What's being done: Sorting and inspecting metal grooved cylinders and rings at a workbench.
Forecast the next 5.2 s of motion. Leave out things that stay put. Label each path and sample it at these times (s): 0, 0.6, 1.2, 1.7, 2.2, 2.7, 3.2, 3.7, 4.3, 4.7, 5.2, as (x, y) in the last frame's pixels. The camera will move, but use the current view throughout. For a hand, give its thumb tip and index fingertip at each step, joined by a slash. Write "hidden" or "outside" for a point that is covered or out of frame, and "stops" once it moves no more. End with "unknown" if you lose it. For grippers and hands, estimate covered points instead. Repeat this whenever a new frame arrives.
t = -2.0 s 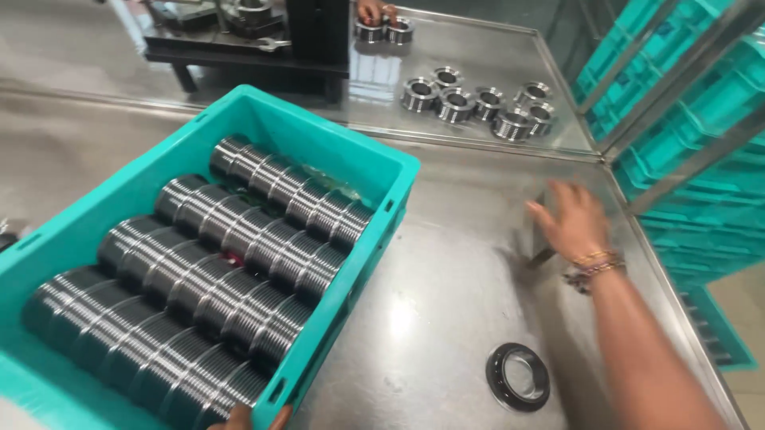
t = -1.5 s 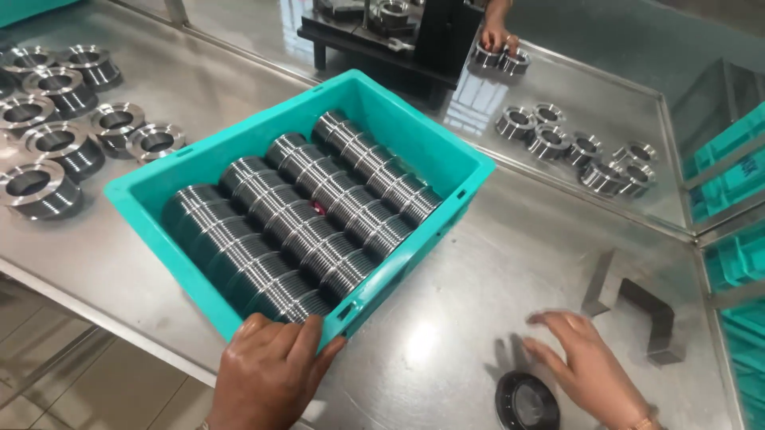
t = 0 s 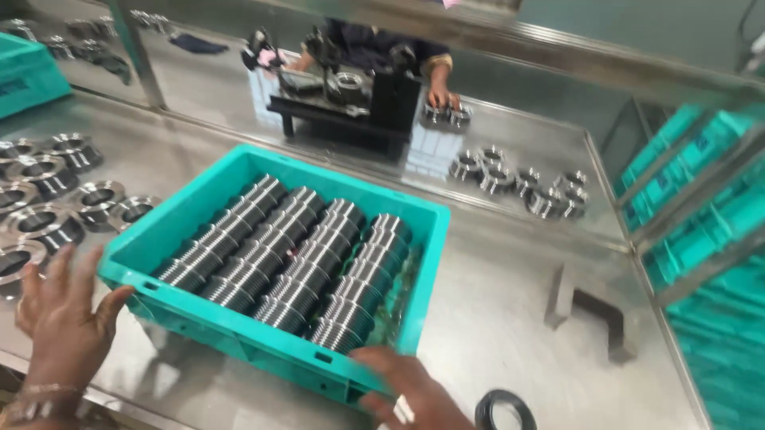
black ring gauge: (506, 416) outside hidden hidden hidden hidden hidden hidden (512, 404) (503, 399) (508, 391)
grooved steel cylinder: (336, 338) (336, 338) (336, 338) (346, 404) (355, 402) (354, 394) (361, 399) (384, 388) (567, 390) (584, 407) (534, 410)
left hand: (141, 303)/(119, 262) outside/(505, 393) (519, 386)/(528, 382) outside (523, 399)/(538, 393) (524, 399)/(536, 377) (544, 425)/(526, 364) (548, 407)/(550, 411) (507, 373)/(517, 358) (492, 366)/(509, 359) (494, 372)/(513, 358)
right hand: (384, 395)/(381, 356) outside/(519, 429) (447, 400)/(441, 371) outside/(336, 401) (407, 418)/(347, 383) (390, 415)/(340, 377) (395, 424)/(352, 380) (411, 388)/(390, 346) (587, 405)/(575, 355) (616, 402)/(595, 373) (551, 406)/(541, 377)

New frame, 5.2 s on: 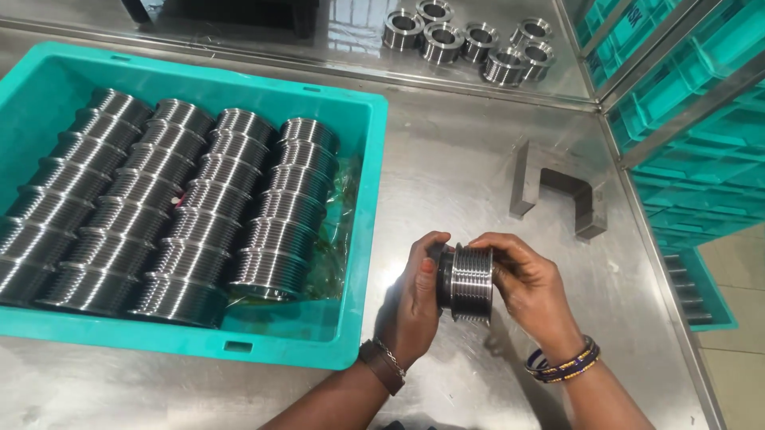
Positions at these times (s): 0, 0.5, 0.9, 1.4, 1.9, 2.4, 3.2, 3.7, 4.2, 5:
black ring gauge: (443, 276) (440, 273) (445, 270) (435, 274) (434, 278) (442, 283) (468, 295) hidden hidden (479, 334)
grooved steel cylinder: (472, 284) (463, 284) (470, 282) (554, 252) (560, 204) (562, 217) (494, 102) (425, 54) (485, 43) (485, 43)
grooved steel cylinder: (267, 274) (267, 274) (267, 274) (267, 274) (267, 274) (267, 274) (267, 274) (267, 274) (372, 297) (527, 332)
left hand: (425, 259)/(444, 236) (435, 277)/(445, 237) (439, 274)/(448, 238) (407, 253)/(430, 235) (408, 256)/(429, 237) (423, 255)/(439, 241) (455, 272)/(459, 264) unknown
right hand: (487, 271)/(475, 246) (483, 299)/(478, 240) (474, 291)/(472, 248) (543, 272)/(560, 222) (544, 226)/(551, 214) (517, 227)/(548, 235) (496, 128)/(505, 109) (425, 48)/(425, 36) (233, 319)/(197, 307) (543, 321)/(525, 292)

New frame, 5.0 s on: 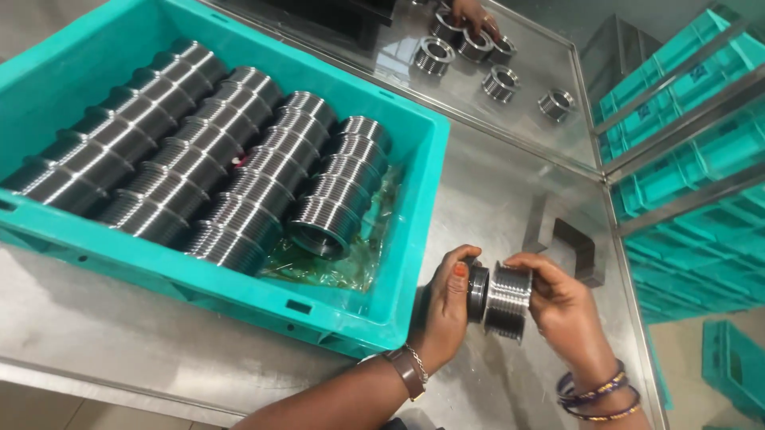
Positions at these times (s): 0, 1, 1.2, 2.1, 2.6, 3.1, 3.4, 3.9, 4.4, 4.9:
black ring gauge: (475, 293) (452, 270) (442, 266) (439, 270) (446, 271) (454, 283) (452, 279) (448, 272) (446, 262) (439, 250)
grooved steel cylinder: (508, 301) (501, 277) (526, 267) (535, 222) (476, 249) (464, 128) stops
grooved steel cylinder: (320, 225) (320, 225) (320, 225) (320, 225) (320, 225) (320, 225) (287, 228) (518, 204) (472, 264) (458, 261)
left hand: (459, 268)/(474, 252) (436, 247)/(450, 233) (421, 240)/(439, 231) (421, 243)/(434, 234) (433, 247)/(445, 237) (442, 258)/(445, 258) (448, 283)/(447, 282) (433, 241)/(446, 237) (427, 238)/(441, 228) (435, 240)/(443, 222)
right hand: (521, 292)/(509, 265) (487, 302)/(515, 233) (515, 286)/(539, 229) (512, 241)/(533, 224) (473, 273)/(483, 259) (346, 214)/(342, 171) (296, 241)/(259, 201) (541, 182)/(538, 157) (469, 283)/(495, 244) (449, 287)/(481, 240)

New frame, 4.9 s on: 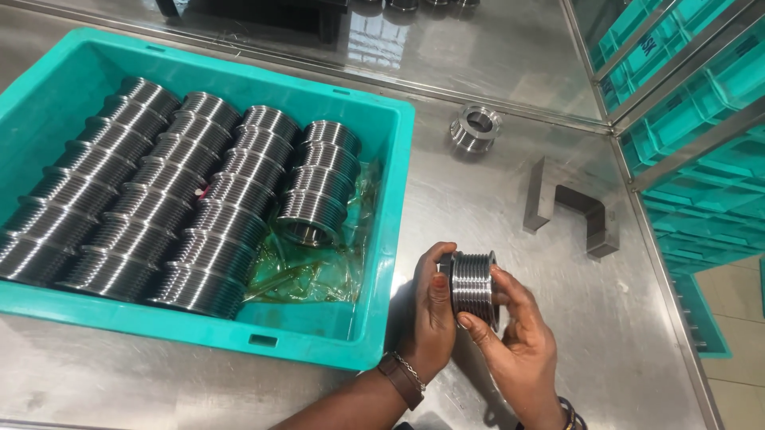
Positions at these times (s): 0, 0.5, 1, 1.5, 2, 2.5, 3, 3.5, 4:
black ring gauge: (446, 284) (463, 291) (466, 299) (475, 295) (451, 293) (453, 295) (461, 299) (468, 301) (460, 324)
grooved steel cylinder: (475, 289) (489, 299) (500, 304) (503, 306) (545, 285) (570, 241) (583, 236) (491, 240) (465, 199)
left hand: (436, 278)/(453, 248) (451, 277)/(467, 253) (443, 278)/(464, 255) (470, 312)/(477, 256) (422, 268)/(446, 250) (428, 271)/(450, 255) (437, 273)/(458, 257) (454, 276)/(469, 260) (436, 300)/(455, 281)
right hand: (463, 322)/(497, 269) (473, 338)/(500, 274) (481, 341)/(508, 272) (499, 306)/(502, 270) (528, 304)/(556, 255) (556, 263)/(569, 244) (547, 258)/(576, 251) (476, 267)/(488, 256) (470, 229)/(467, 195)

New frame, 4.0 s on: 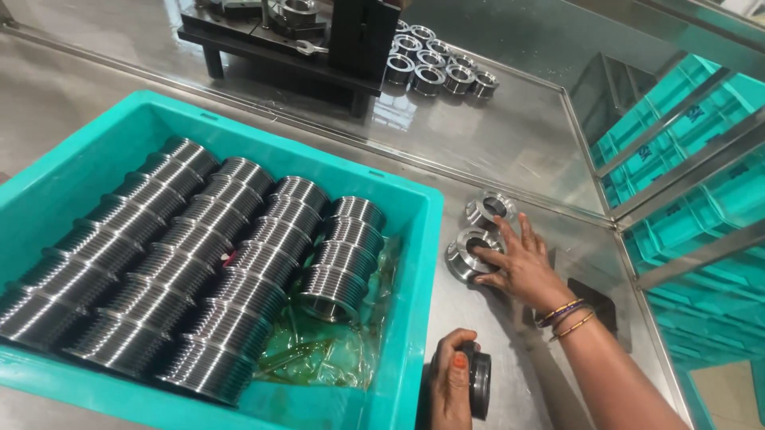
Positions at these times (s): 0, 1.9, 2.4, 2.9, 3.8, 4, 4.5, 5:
black ring gauge: (477, 382) hidden hidden hidden (470, 358) (473, 356) (468, 348) (460, 340)
grooved steel cylinder: (473, 254) (468, 154) (450, 98) stops
grooved steel cylinder: (331, 293) (331, 293) (331, 293) (343, 279) (494, 365) (498, 365) (507, 358) (564, 325)
right hand: (478, 284)/(475, 250) (462, 170)/(478, 160) (392, 194)/(386, 173) (377, 259)/(355, 237) (505, 359)/(494, 325) (511, 367)/(494, 317) (497, 390)/(520, 306) (556, 345)/(580, 298)

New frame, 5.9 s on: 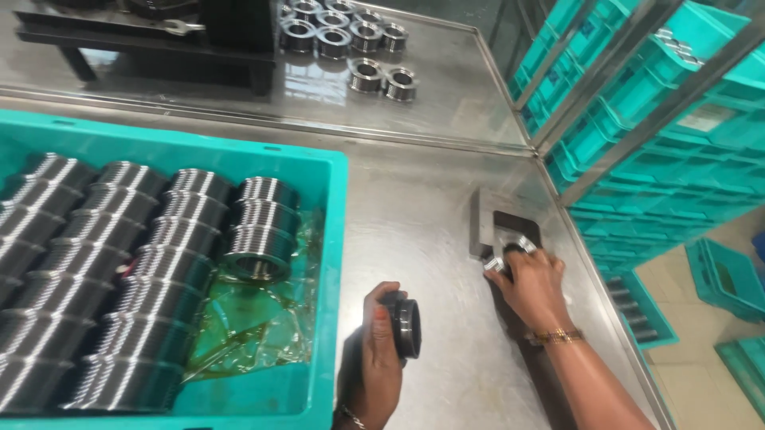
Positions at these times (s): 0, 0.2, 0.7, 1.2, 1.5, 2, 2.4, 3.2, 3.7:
black ring gauge: (405, 327) (410, 327) (422, 346) (424, 354) (414, 341) (404, 328) (398, 320) stops
grooved steel cylinder: (509, 257) (484, 293) (386, 210) (391, 190) stops
grooved steel cylinder: (257, 253) (257, 253) (257, 253) (262, 274) (426, 256) (435, 328) (432, 322) (458, 309) (495, 269)
left hand: (377, 307)/(399, 289) (383, 305)/(403, 286) (397, 318)/(409, 305) (394, 317)/(402, 311) (386, 316)/(404, 302) (387, 317)/(405, 292) (389, 322)/(398, 283) (378, 298)/(395, 279) (368, 296)/(393, 282)
right hand: (488, 277)/(507, 274) (478, 316)/(486, 307) (383, 208)/(381, 195) (277, 258)/(249, 239) (442, 232)/(425, 204) (449, 315)/(434, 290) (445, 312)/(429, 289) (448, 338)/(457, 268) (488, 289)/(501, 256)

